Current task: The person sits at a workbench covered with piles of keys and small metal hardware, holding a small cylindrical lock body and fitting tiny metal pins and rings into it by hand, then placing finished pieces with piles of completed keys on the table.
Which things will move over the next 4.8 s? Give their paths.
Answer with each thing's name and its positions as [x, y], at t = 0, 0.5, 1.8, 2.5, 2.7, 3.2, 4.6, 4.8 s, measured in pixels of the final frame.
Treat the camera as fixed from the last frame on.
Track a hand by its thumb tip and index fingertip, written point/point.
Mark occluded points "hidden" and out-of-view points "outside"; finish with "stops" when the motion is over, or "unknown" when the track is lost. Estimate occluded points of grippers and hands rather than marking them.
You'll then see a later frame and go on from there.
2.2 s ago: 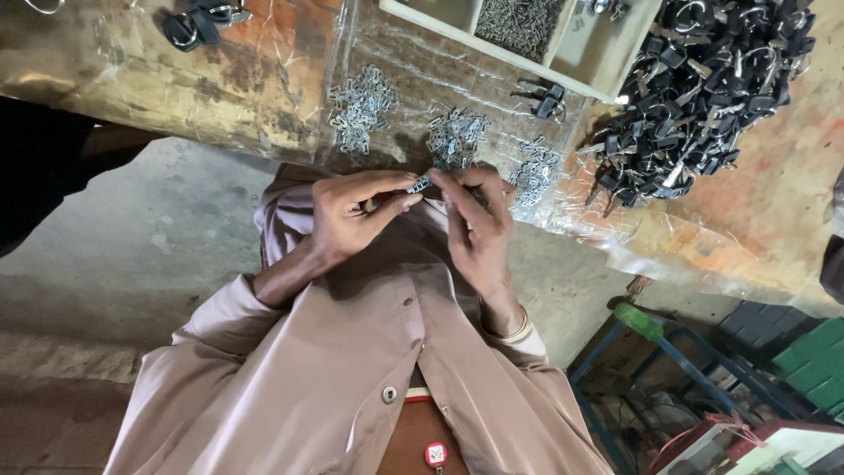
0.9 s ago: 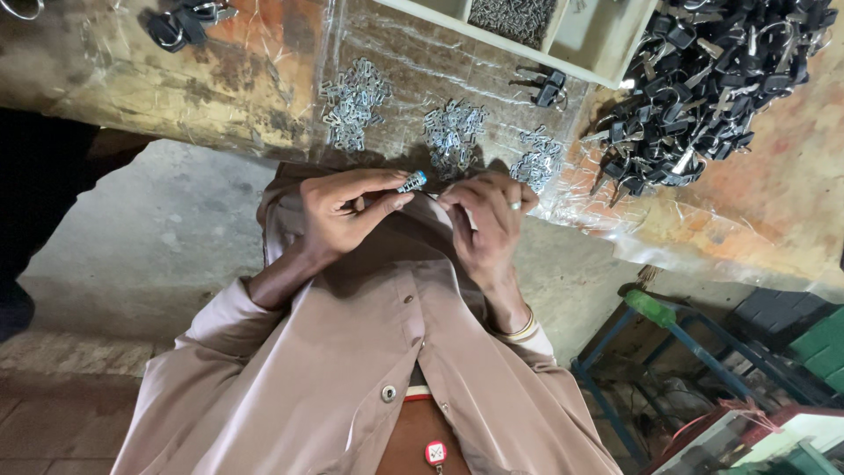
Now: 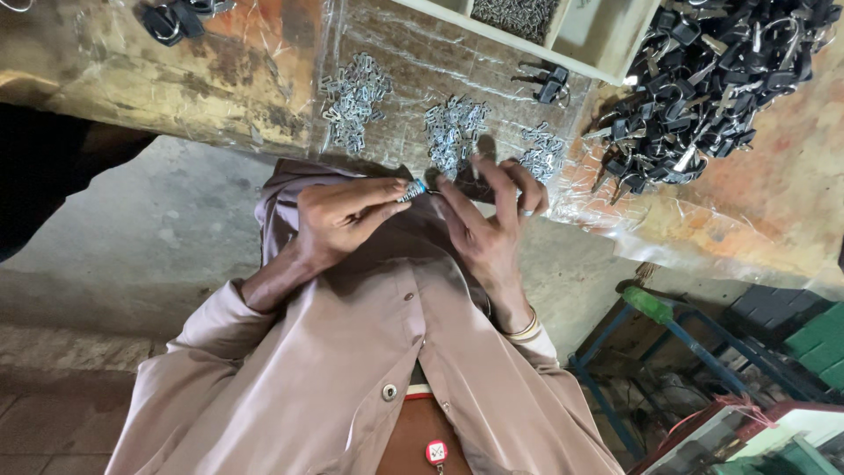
small blue-tipped lock cylinder: [413, 190] [423, 182] [419, 181] [428, 184] [426, 184] stops
black-headed keys on a ring: [550, 86] [550, 86] [550, 86] [550, 86] [550, 86] [550, 86] [584, 176] [492, 189]
left hand: [400, 205]/[398, 186] [411, 196]/[407, 177] [407, 195]/[402, 175] [410, 199]/[412, 186] [412, 198]/[410, 181] [410, 193]/[405, 174] [410, 178]/[427, 168] [412, 174]/[426, 162]
right hand: [440, 203]/[443, 190] [450, 190]/[455, 184] [451, 225]/[455, 213] [434, 205]/[435, 190] [466, 197]/[478, 173] [451, 206]/[455, 197] [570, 161]/[588, 152] [494, 189]/[506, 170]

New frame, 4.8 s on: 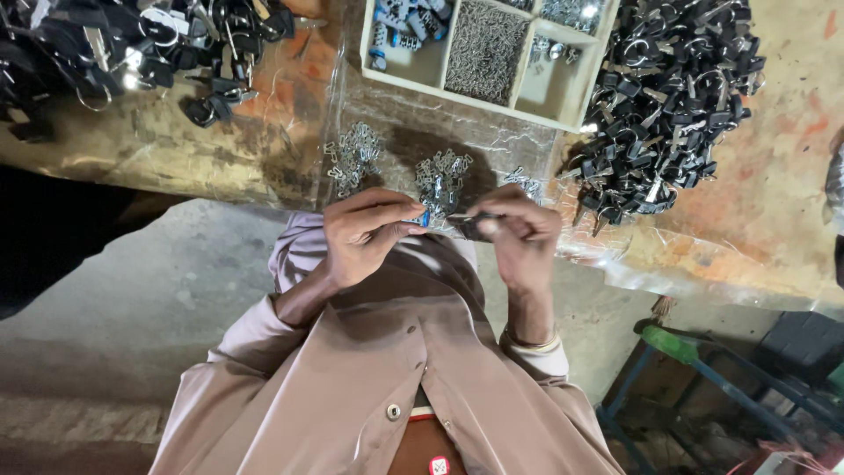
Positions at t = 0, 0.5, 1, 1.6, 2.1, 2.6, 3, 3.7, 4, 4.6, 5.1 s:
black-headed keys on a ring: hidden hidden hidden hidden [531, 158] [512, 144] stops
left hand: [407, 217]/[418, 205] [426, 235]/[420, 217] [427, 239]/[422, 205] [382, 95]/[377, 65] [398, 58]/[402, 41] [468, 74]/[487, 51] [468, 58]/[481, 31] [460, 70]/[466, 49] [464, 70]/[469, 51] [471, 72]/[474, 48] [470, 75]/[468, 54]
right hand: [480, 225]/[489, 207] [447, 243]/[441, 224] outside [624, 158]/[636, 156] [521, 159]/[542, 160] [514, 102]/[524, 88] [504, 73]/[507, 56] [498, 64]/[493, 50] [493, 59]/[490, 46] [489, 70]/[489, 56] [497, 70]/[493, 55]

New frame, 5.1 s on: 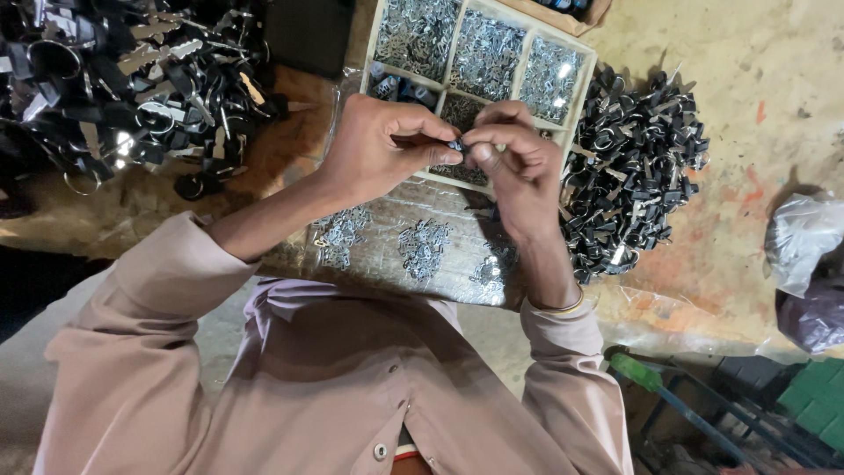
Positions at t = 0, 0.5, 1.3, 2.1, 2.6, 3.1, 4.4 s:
right hand: [476, 149]/[473, 138] [479, 150]/[480, 121] [471, 143]/[471, 132] [472, 146]/[478, 133] [477, 136]/[472, 124] [469, 137]/[467, 123] [482, 138]/[486, 125]

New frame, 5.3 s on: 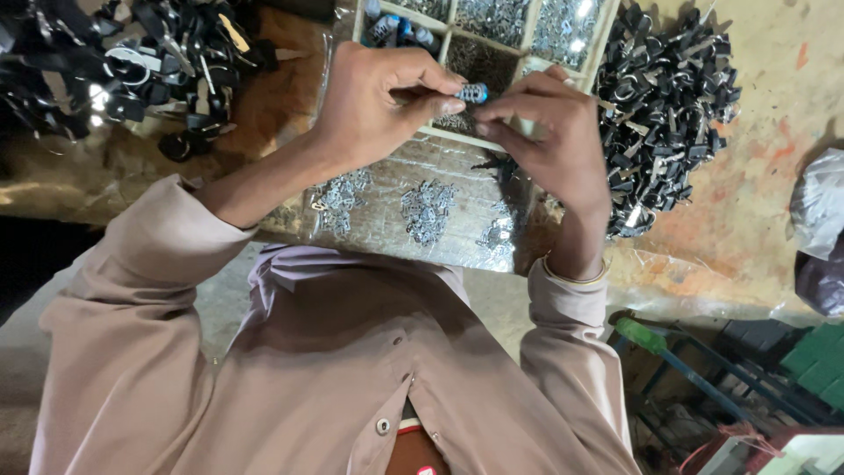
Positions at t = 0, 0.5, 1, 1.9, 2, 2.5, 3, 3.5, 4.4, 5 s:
small blue-tipped lock cylinder: [471, 94] [461, 98] [387, 244] [407, 244] [402, 244] [347, 238] [402, 247] [408, 247] [393, 248] [401, 248]
left hand: [456, 100]/[453, 86] [431, 107]/[434, 94] [375, 255]/[372, 232] [392, 261]/[393, 245] [390, 259]/[391, 245] [337, 253]/[332, 237] [392, 261]/[389, 242] [394, 261]/[395, 249] [379, 262]/[379, 244] [390, 263]/[389, 244]
right hand: [485, 128]/[491, 121] [490, 206]/[506, 197] [433, 273]/[471, 243] [413, 261]/[421, 252] [415, 262]/[412, 249] [384, 260]/[382, 246] [435, 251]/[439, 243] [413, 262]/[419, 255] [414, 259]/[424, 245] [416, 262]/[420, 253]

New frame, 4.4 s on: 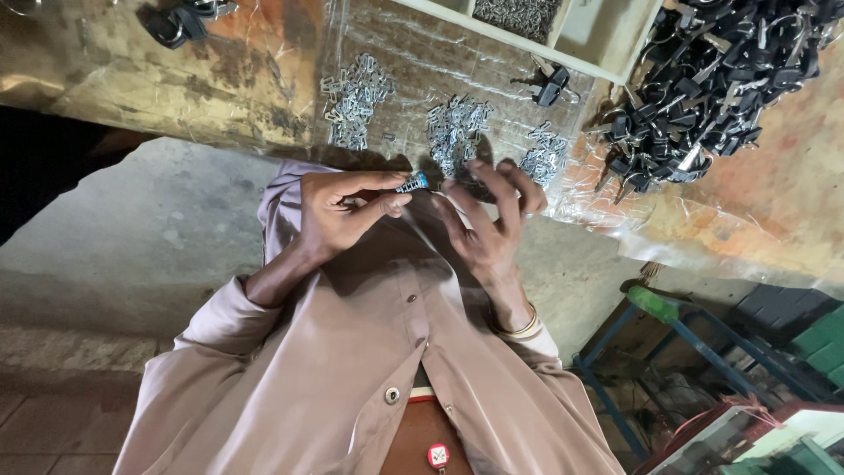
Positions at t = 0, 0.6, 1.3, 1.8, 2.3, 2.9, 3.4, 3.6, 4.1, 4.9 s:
small blue-tipped lock cylinder: [413, 183] [422, 184] [422, 190] [427, 185] [422, 182] [419, 178] [422, 178] [428, 180] [433, 187] [422, 182]
left hand: [397, 198]/[398, 178] [409, 200]/[409, 179] [408, 204]/[406, 187] [413, 202]/[411, 180] [409, 197]/[408, 175] [405, 193]/[402, 175] [407, 193]/[406, 174] [414, 196]/[411, 175] [417, 200]/[419, 186] [406, 193]/[407, 175]
right hand: [435, 198]/[448, 181] [438, 199]/[444, 188] [446, 199]/[452, 188] [455, 197]/[464, 189] [459, 212]/[470, 214] [409, 222]/[398, 204] [431, 229]/[431, 215] [438, 238]/[436, 225] [437, 206]/[447, 195] [475, 208]/[485, 191]

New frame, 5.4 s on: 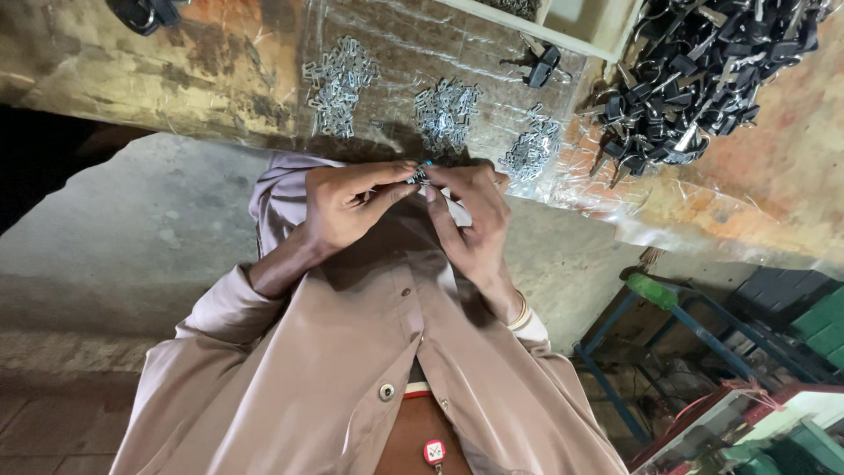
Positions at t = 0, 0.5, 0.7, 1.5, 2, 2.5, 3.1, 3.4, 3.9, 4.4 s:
small blue-tipped lock cylinder: [419, 173] [422, 178] [421, 173] [421, 170] [424, 174] [433, 201] [407, 172] [411, 169] [419, 169] [418, 198]
left hand: [407, 187]/[406, 166] [407, 191]/[405, 173] [406, 188]/[403, 167] [406, 185]/[404, 165] [408, 189]/[407, 168] [414, 215]/[413, 206] [393, 186]/[392, 166] [400, 187]/[395, 164] [405, 186]/[402, 170] [418, 210]/[418, 189]
right hand: [432, 195]/[435, 172] [446, 216]/[449, 204] [439, 197]/[437, 182] [430, 221]/[429, 211] [435, 189]/[462, 166] [437, 218]/[449, 210] [445, 189]/[447, 178] [437, 191]/[438, 178] [420, 185]/[441, 177] [465, 160]/[466, 154]

